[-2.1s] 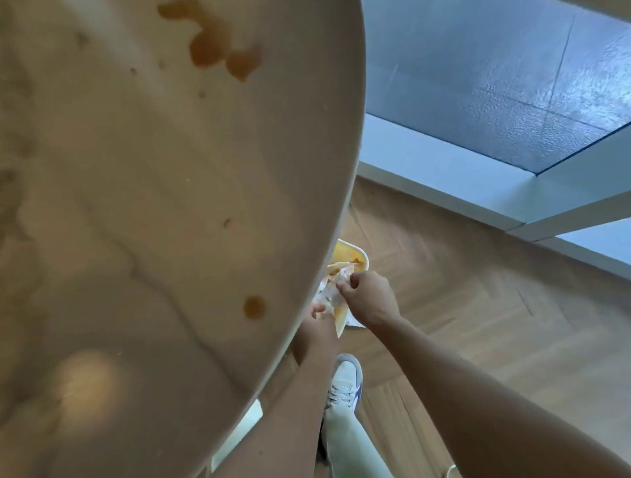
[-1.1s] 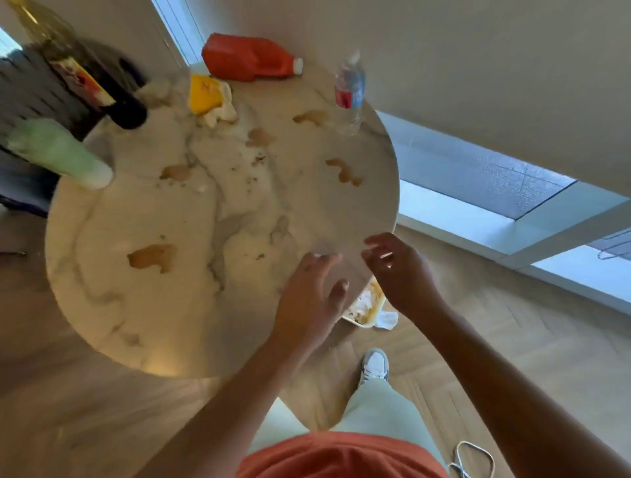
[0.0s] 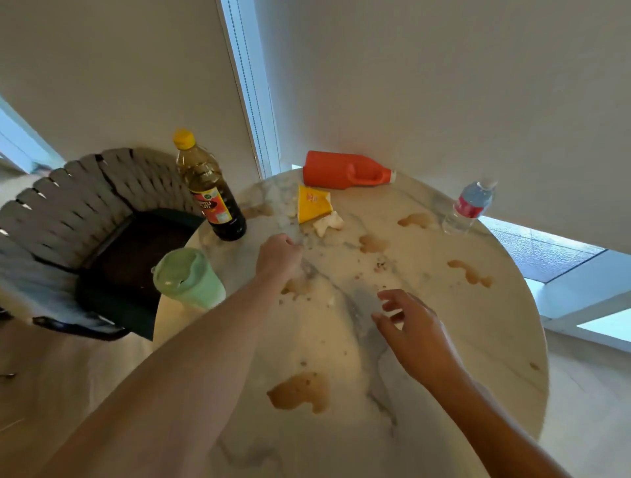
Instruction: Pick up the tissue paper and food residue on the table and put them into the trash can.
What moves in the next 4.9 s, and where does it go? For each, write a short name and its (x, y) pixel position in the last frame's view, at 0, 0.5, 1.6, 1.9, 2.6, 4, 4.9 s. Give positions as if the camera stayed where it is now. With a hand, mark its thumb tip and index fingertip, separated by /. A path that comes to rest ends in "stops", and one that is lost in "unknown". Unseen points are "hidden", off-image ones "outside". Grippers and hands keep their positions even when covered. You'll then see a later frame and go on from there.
yellow paper food wrapper: (314, 203) (314, 202) (282, 227) (315, 262) (602, 459) (477, 391) (477, 391)
small crumpled tissue: (328, 223) (328, 223) (321, 226) (357, 254) (584, 362) (494, 366) hidden
left hand: (297, 247)/(297, 251) (305, 196)/(298, 199) (270, 232)/(268, 240) (300, 263)/(297, 275) (578, 450)/(586, 468) (499, 378)/(497, 377) (366, 287)/(370, 288)
right hand: (374, 310)/(375, 293) (347, 270)/(351, 260) (330, 223)/(330, 223) (365, 257)/(364, 255) (588, 363)/(591, 360) (505, 365)/(501, 359) (446, 299)/(440, 287)

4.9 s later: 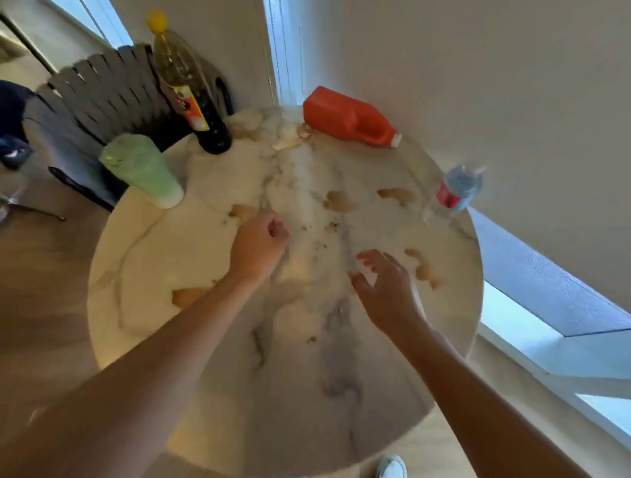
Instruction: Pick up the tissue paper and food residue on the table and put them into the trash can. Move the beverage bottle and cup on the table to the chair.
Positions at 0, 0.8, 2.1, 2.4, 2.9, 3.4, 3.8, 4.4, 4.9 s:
crumpled tissue with food residue: (291, 137) (299, 139) (435, 369) hidden hidden hidden hidden hidden hidden
orange plastic jug: (348, 117) (348, 117) (348, 117) (348, 117) (348, 117) (348, 117) (348, 117) (345, 119) (320, 112)
small clear water bottle: (454, 194) (454, 194) (454, 194) (454, 194) (454, 194) (454, 194) (458, 190) (460, 196) (431, 173)
left hand: (281, 230)/(287, 233) (289, 145)/(289, 145) (430, 314)/(430, 312) (412, 323)/(413, 318) (398, 342)/(394, 338) (323, 261)/(318, 260) (320, 183)/(317, 187) (374, 144)/(373, 140) (324, 88)/(332, 94)
right hand: (350, 270)/(355, 257) (332, 212)/(333, 208) (434, 369)/(431, 377) (436, 371)/(437, 376) (468, 340)/(471, 335) (414, 212)/(455, 212) (423, 181)/(475, 184) (438, 176)/(473, 178) (404, 146)/(444, 143)

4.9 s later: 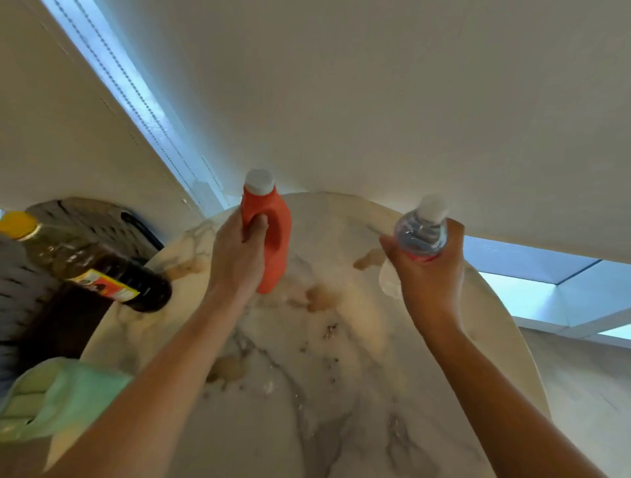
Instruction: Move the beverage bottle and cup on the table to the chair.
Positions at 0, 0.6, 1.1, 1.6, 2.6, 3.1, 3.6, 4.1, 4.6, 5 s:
orange plastic jug: (266, 232) outside outside outside (8, 318) stops
small clear water bottle: (416, 244) outside outside outside (56, 289) (65, 294) stops
dark bottle with yellow cap: (91, 268) (91, 268) (91, 268) (91, 268) (91, 268) (91, 268) (91, 268) (91, 268) (91, 268) (90, 252)
green lidded cup: (59, 397) (59, 397) (59, 397) (59, 397) (59, 397) (59, 397) (59, 397) (62, 406) (54, 374) outside
left hand: (262, 212)/(273, 214) outside outside outside outside outside outside (11, 459)/(62, 377) (17, 417)/(55, 345) outside/(1, 316)
right hand: (383, 239)/(422, 219) outside outside outside (39, 297)/(49, 281) (40, 304)/(63, 280) outside outside (28, 295)/(91, 257) (40, 265)/(92, 229)

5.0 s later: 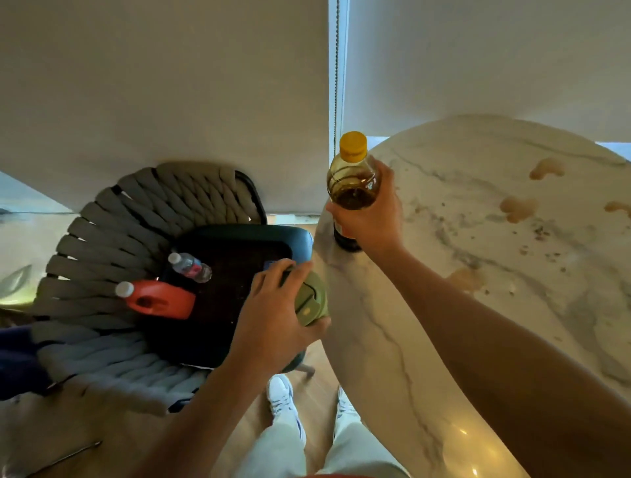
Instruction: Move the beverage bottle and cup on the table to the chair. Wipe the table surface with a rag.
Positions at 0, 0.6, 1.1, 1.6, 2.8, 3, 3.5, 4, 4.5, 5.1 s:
dark bottle with yellow cap: (353, 189) (206, 208) (201, 239) (202, 248) (207, 250) stops
green lidded cup: (306, 298) (192, 291) (202, 301) (205, 300) (199, 300) stops
blue cleaning rag: (270, 266) (270, 266) (270, 266) (270, 266) (276, 282) (248, 269) (289, 318) (330, 290) (330, 284) (340, 228)
left hand: (327, 318)/(310, 260) (203, 299)/(178, 266) (212, 307)/(193, 279) (218, 308)/(195, 281) (267, 279)/(267, 282) (228, 263)/(227, 265) (273, 294)/(282, 297) (345, 289)/(345, 291) (351, 288)/(326, 278) (364, 230)/(339, 218)
right hand: (327, 205)/(368, 162) (185, 227)/(209, 191) (188, 257)/(205, 229) (199, 263)/(215, 235) (253, 337)/(249, 332) (238, 353)/(233, 353) (324, 392)/(315, 390) (430, 362)/(426, 364) (479, 289)/(475, 295) (470, 208)/(464, 195)

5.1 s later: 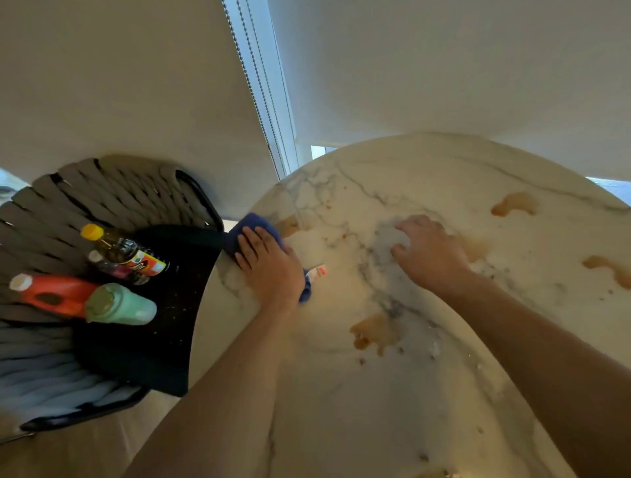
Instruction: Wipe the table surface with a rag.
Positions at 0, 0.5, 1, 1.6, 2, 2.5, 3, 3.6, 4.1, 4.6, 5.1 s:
blue cleaning rag: (261, 246) (280, 231) (299, 229) (305, 189) (299, 196) (323, 257) (257, 339) (230, 454) outside (314, 356) (327, 267)
left hand: (282, 252)/(256, 234) (300, 238)/(283, 221) (314, 239)/(306, 212) (319, 192)/(309, 171) (311, 203)/(307, 179) (324, 275)/(336, 246) (260, 366)/(270, 327) (261, 471)/(238, 427) outside (344, 342)/(305, 341) (353, 258)/(319, 251)
right hand: (395, 242)/(397, 226) (381, 245)/(384, 227) (382, 255)/(386, 222) (384, 254)/(386, 221) (385, 250)/(387, 221) (395, 248)/(389, 223) (389, 245)/(390, 231) (386, 247)/(392, 233) (392, 244)/(395, 233) (388, 248)/(391, 237) (426, 218)/(410, 212)

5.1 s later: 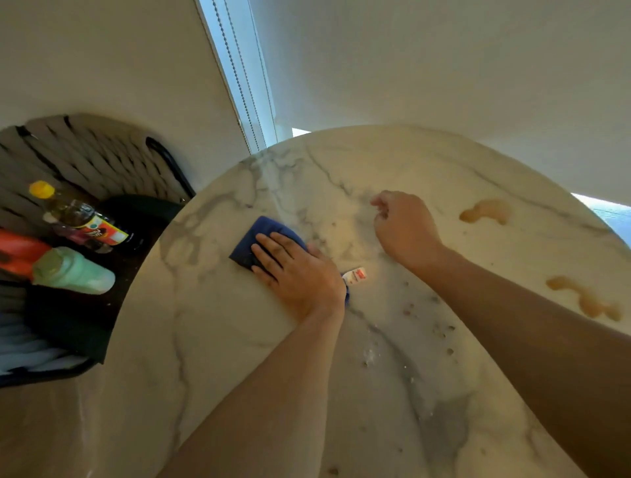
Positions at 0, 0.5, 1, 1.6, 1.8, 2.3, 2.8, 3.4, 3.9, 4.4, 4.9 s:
blue cleaning rag: (276, 254) (313, 184) (361, 165) (373, 219) (368, 245) (343, 322) (318, 412) outside outside (348, 367) (381, 267)
left hand: (305, 247)/(270, 236) (340, 184)/(313, 166) (369, 169)/(373, 145) (372, 237)/(385, 214) (364, 266)/(381, 242) (343, 348)/(359, 310) (323, 439)/(330, 385) outside outside (379, 361)/(336, 345) (412, 265)/(376, 248)
right hand: (383, 214)/(371, 206) (421, 190)/(410, 176) (427, 197)/(416, 175) (432, 196)/(425, 176) (428, 214)/(418, 191) (543, 323)/(534, 284) (625, 444)/(619, 407) (614, 449)/(611, 407) (621, 450)/(618, 400) (562, 354)/(558, 316) (534, 309)/(519, 281)

